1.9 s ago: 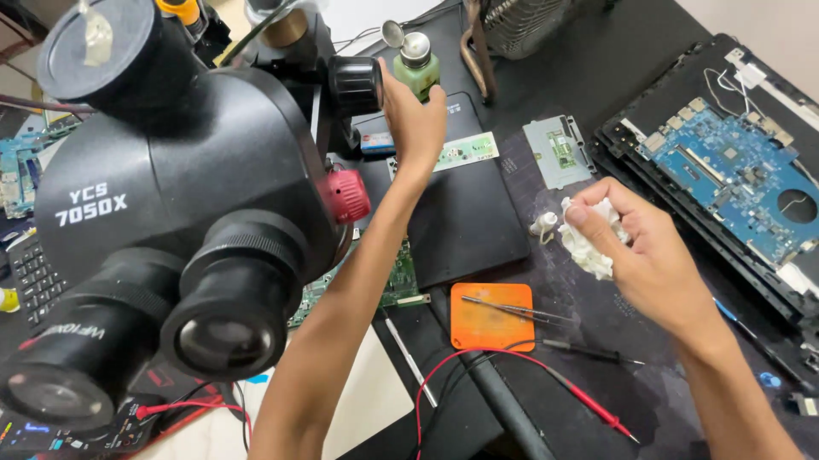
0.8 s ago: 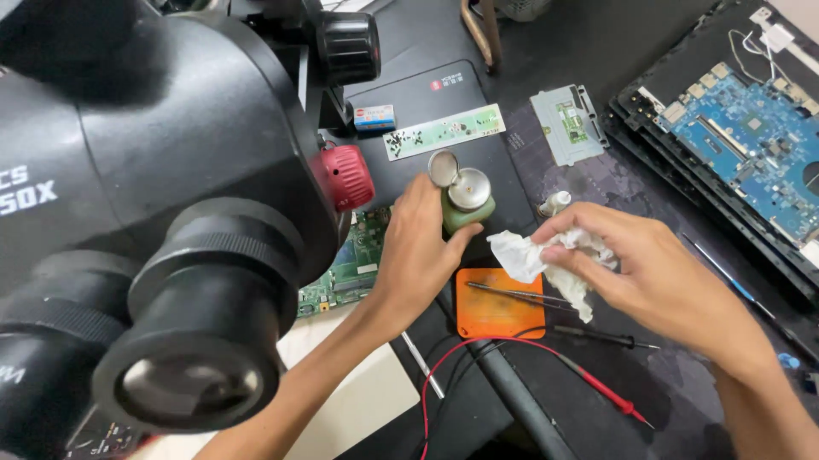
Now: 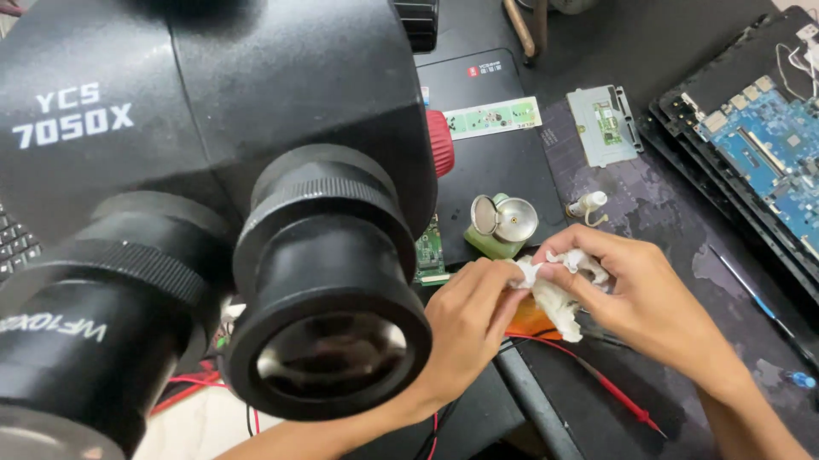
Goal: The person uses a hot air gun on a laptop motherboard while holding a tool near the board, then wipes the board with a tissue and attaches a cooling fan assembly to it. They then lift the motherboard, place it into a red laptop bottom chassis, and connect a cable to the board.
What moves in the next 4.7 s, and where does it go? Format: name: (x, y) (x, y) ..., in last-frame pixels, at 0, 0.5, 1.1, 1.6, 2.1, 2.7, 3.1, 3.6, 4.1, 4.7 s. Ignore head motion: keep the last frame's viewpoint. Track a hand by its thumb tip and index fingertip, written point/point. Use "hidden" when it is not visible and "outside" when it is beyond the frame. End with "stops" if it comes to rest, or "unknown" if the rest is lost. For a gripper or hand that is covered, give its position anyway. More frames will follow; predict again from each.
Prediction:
green pump dispenser bottle with metal flip lid: (500, 229) (500, 229) (513, 217) (515, 216) (529, 203) (484, 181) stops
crumpled white tissue: (553, 287) (530, 287) (554, 223) (549, 209) (558, 210) (563, 201) (551, 203) (536, 205) (521, 189) (451, 260)
black stereo microscope with red knob: (211, 115) (211, 115) (211, 115) (211, 115) (211, 115) (211, 115) (211, 115) (39, 156) (48, 124) (48, 124)
left hand: (530, 300)/(511, 279) (496, 288)/(507, 276) (533, 244)/(499, 198) (517, 237)/(495, 194) (480, 245)/(463, 206) (460, 294)/(445, 251) (425, 316)/(417, 264) (279, 266)/(273, 216) (374, 316)/(312, 219) (375, 335)/(326, 226)
right hand: (544, 273)/(543, 260) (527, 286)/(514, 258) (562, 228)/(542, 200) (591, 231)/(546, 191) (595, 234)/(542, 194) (574, 227)/(545, 189) (566, 238)/(545, 202) (552, 220)/(514, 189) (539, 202)/(509, 172) (473, 273)/(442, 242)

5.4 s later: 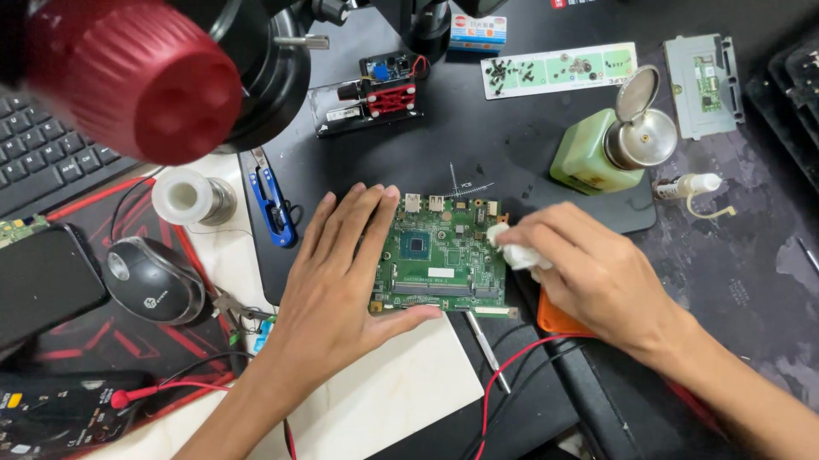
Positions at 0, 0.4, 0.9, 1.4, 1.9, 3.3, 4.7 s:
crumpled white tissue: (518, 250) (522, 241) (557, 238) (502, 234) (501, 218) (508, 236) (468, 122)
red and black cooling fan assembly: (383, 95) (383, 95) (383, 95) (383, 95) (383, 95) (383, 95) (361, 125)
left hand: (438, 316)/(388, 191) (439, 314)/(390, 193) (440, 314)/(389, 192) (440, 312)/(389, 190) (440, 305)/(388, 187) (437, 310)/(388, 193) (330, 141)/(310, 123)
right hand: (540, 264)/(510, 238) (537, 261)/(507, 231) (569, 259)/(544, 225) (523, 248)/(509, 229) (527, 253)/(498, 231) (529, 258)/(506, 237) (424, 182)/(411, 123)

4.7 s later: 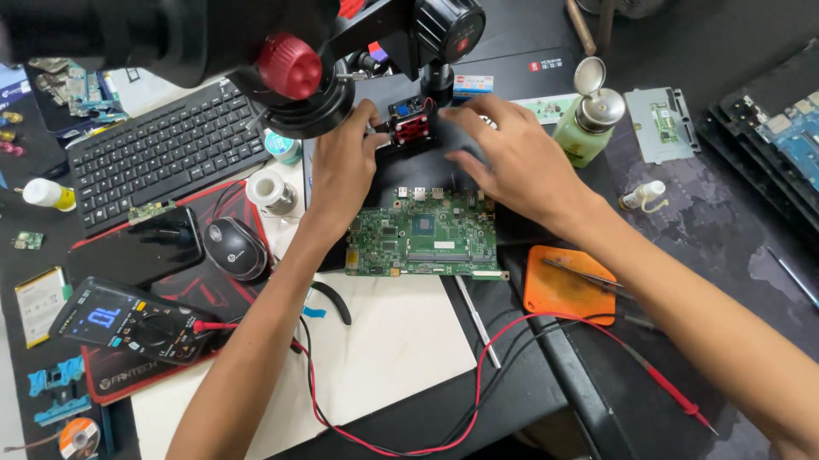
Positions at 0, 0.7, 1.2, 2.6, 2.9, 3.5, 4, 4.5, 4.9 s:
crumpled white tissue: (488, 124) (526, 120) (559, 116) stops
red and black cooling fan assembly: (408, 124) (423, 128) (494, 143) (524, 181) stops
left hand: (384, 136)/(372, 120) (391, 147)/(385, 130) (457, 155)/(449, 147) (488, 207)/(492, 162) (486, 206)/(488, 169) (483, 208)/(490, 171) (486, 215)/(490, 169) (487, 226)/(491, 165) (485, 226)/(492, 163)
right hand: (453, 159)/(447, 114) (443, 139)/(433, 102) (512, 163)/(514, 121) (521, 219)/(525, 155) (518, 219)/(523, 154) (517, 220)/(515, 148) (519, 224)/(523, 144) (543, 238)/(544, 141) (540, 244)/(543, 141)

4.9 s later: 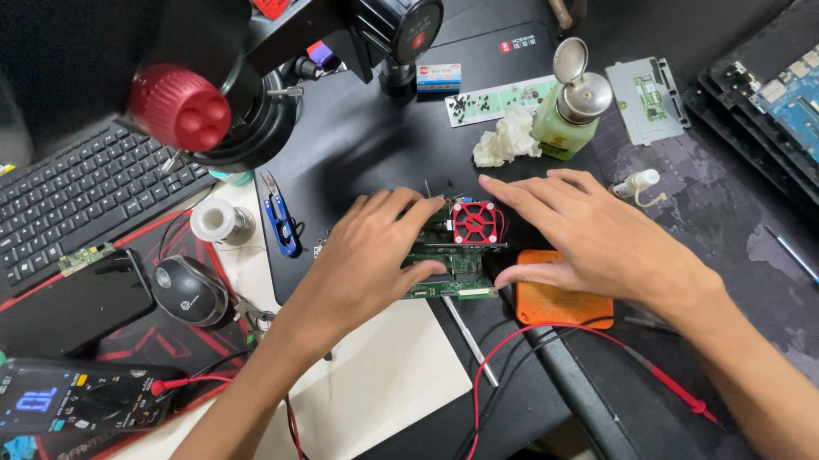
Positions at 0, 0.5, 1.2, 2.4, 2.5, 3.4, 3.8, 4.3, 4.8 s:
left hand: (440, 271)/(438, 202) (437, 272)/(435, 199) (438, 274)/(429, 214) (434, 237)/(424, 216) stops
right hand: (500, 286)/(488, 175) (506, 281)/(491, 175) (502, 283)/(488, 175) (494, 277)/(484, 175) (495, 278)/(484, 175) (494, 279)/(483, 175) (493, 281)/(483, 175) (499, 275)/(465, 210) (508, 276)/(471, 219)

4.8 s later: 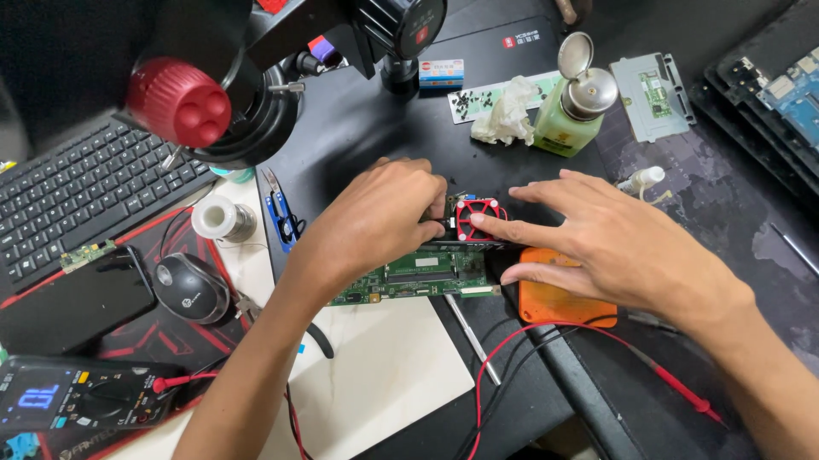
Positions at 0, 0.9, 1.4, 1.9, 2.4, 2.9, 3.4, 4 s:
right hand: (513, 277)/(475, 219) (499, 292)/(463, 208) (500, 290)/(463, 206) (500, 271)/(465, 208) (500, 263)/(466, 208) stops

